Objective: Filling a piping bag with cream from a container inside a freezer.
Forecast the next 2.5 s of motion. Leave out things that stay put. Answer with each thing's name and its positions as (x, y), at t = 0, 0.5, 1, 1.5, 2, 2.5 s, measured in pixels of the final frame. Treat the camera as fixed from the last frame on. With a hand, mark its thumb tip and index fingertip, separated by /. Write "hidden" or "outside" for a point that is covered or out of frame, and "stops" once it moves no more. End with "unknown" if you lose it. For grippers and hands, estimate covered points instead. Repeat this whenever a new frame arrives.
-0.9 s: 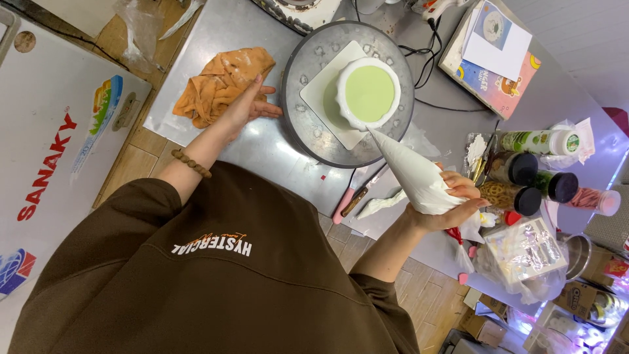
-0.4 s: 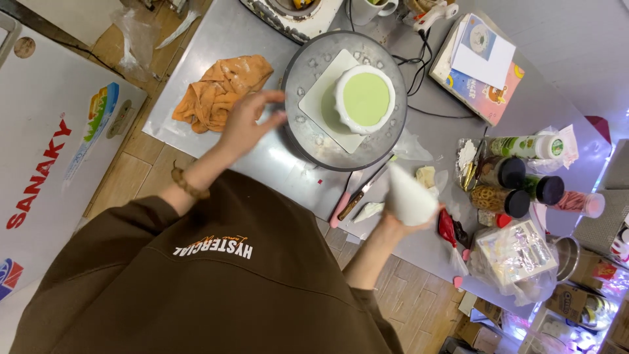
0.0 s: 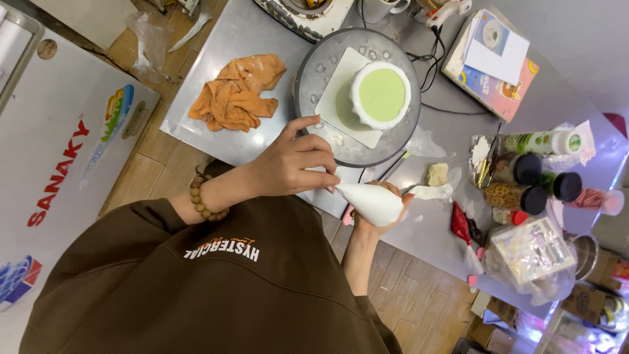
white piping bag of cream: (374, 203) (331, 245) (261, 210) (230, 202) (220, 151) (269, 203)
left hand: (332, 188)/(333, 182) (279, 186)/(281, 190) (183, 172)/(176, 165) (197, 151)/(197, 153) (196, 155)/(203, 146) (262, 195)/(283, 193)
right hand: (416, 199)/(393, 198) (368, 297)/(374, 262) (310, 264)/(323, 189) (280, 265)/(252, 252) (243, 195)/(241, 149) (278, 226)/(283, 207)

